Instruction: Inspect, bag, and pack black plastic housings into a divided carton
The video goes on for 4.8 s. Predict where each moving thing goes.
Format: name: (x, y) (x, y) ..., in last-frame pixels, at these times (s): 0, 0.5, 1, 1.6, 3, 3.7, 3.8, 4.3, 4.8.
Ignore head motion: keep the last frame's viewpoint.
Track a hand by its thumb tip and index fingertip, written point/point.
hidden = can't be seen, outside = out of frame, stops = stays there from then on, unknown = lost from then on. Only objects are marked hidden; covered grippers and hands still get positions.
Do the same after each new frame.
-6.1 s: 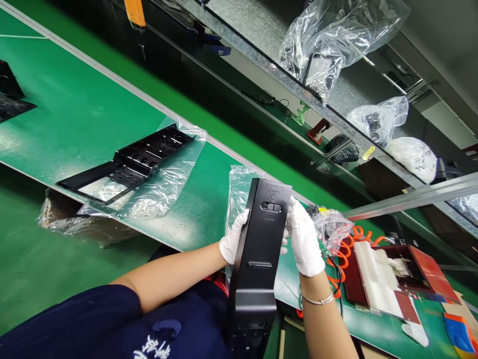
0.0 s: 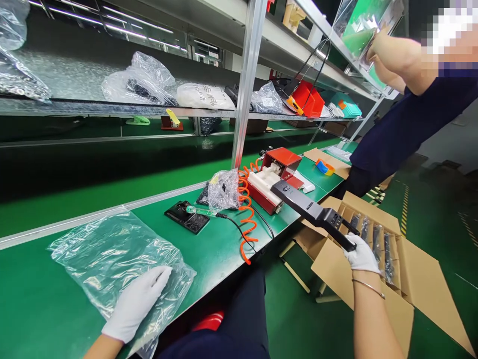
long black plastic housing: (317, 214) (323, 234) (79, 212) (11, 221) outside (63, 206) (42, 207) outside outside
left hand: (170, 271)/(173, 275) (170, 256)/(178, 227) (57, 254)/(69, 237) outside outside (47, 252)/(47, 249) (31, 252)/(27, 248) outside outside
right hand: (347, 234)/(349, 235) (367, 197)/(360, 185) (164, 238)/(174, 201) (128, 268)/(136, 242) (126, 286)/(134, 273) (137, 277)/(151, 256) (139, 268)/(153, 245) (123, 268)/(138, 256) (129, 288)/(114, 271)

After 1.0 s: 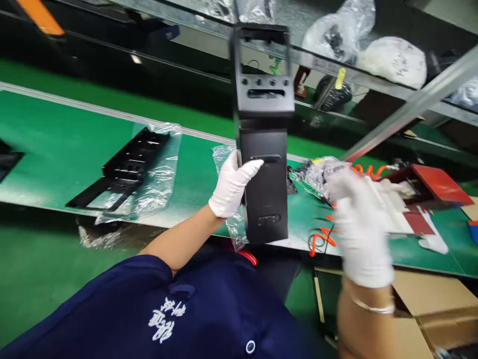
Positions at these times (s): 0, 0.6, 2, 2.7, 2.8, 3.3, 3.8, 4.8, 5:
long black plastic housing: (263, 140) (236, 128) (235, 122) (258, 131) (250, 126) (236, 123) (213, 94) (238, 116) (237, 112)
left hand: (263, 163)/(260, 154) (235, 147)/(228, 139) (238, 152)/(227, 143) (256, 158)/(247, 154) (252, 153)/(243, 148) (248, 151)/(232, 141) (225, 121)/(211, 120) (245, 140)/(237, 138) (245, 142)/(235, 139)
right hand: (330, 198)/(334, 169) (264, 194)/(268, 179) (259, 205)/(263, 200) (262, 203)/(267, 194) (265, 199)/(273, 189) (262, 192)/(267, 190) (266, 209)/(271, 193) (274, 197)/(274, 187) (269, 195)/(270, 190)

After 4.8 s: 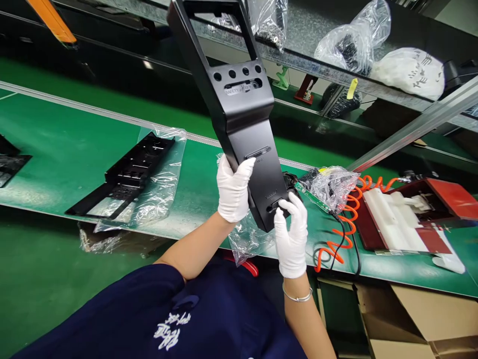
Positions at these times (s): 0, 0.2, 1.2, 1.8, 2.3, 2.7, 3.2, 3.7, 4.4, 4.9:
long black plastic housing: (246, 128) (244, 124) (254, 132) (369, 314) (412, 235) (318, 133) (305, 134) (309, 128) (303, 123) (370, 287)
left hand: (253, 156)/(244, 153) (253, 158)/(243, 154) (259, 164)/(251, 157) (304, 294)/(299, 286) (365, 256)/(345, 236) (325, 185)/(303, 168) (316, 183)/(292, 169) (322, 179)/(296, 171) (313, 174)/(293, 162) (333, 286)/(326, 270)
right hand: (281, 214)/(281, 203) (276, 212)/(277, 206) (282, 211)/(285, 194) (449, 341)/outside outside (320, 246)/(326, 231) (315, 233)/(315, 224) (295, 218)/(313, 219) (324, 237)/(325, 229) outside

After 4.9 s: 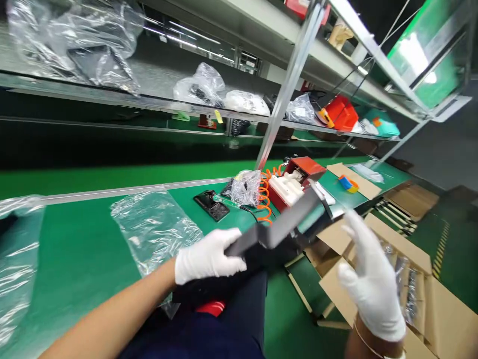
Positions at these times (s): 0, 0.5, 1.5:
long black plastic housing: (261, 245) (356, 273) (335, 229)
left hand: (238, 263)/(232, 254) (266, 252)/(272, 236) (180, 265)/(186, 265)
right hand: (333, 255)/(352, 219) (386, 297)/(388, 293) (365, 256)/(367, 262)

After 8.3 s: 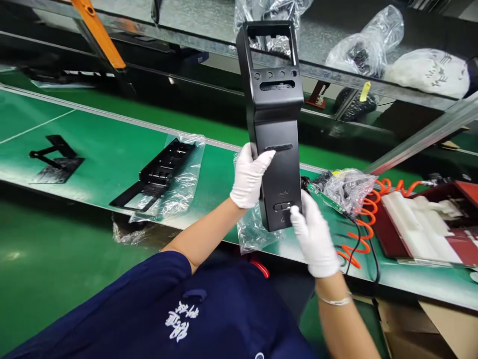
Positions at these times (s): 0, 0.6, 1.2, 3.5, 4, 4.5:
long black plastic housing: (275, 128) (274, 128) (266, 121) (259, 193) (310, 213) (308, 185)
left hand: (277, 148)/(266, 150) (274, 156)/(264, 159) (270, 153)/(259, 156) (249, 187)/(252, 181) (278, 214)/(284, 211) (310, 190)/(303, 196)

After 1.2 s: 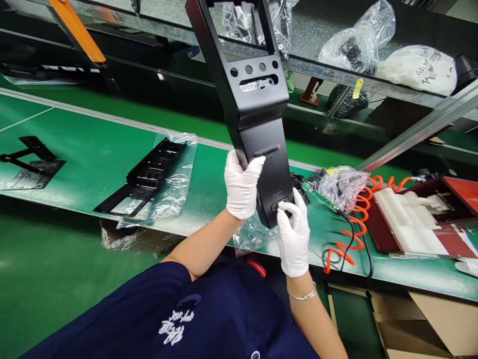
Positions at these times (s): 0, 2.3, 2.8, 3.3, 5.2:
long black plastic housing: (258, 120) (253, 194) (305, 214) (303, 186) (342, 264)
left hand: (263, 154)/(251, 157) (242, 189)/(245, 182) (272, 216)/(278, 212) (304, 192)/(297, 197) (271, 210)/(271, 184)

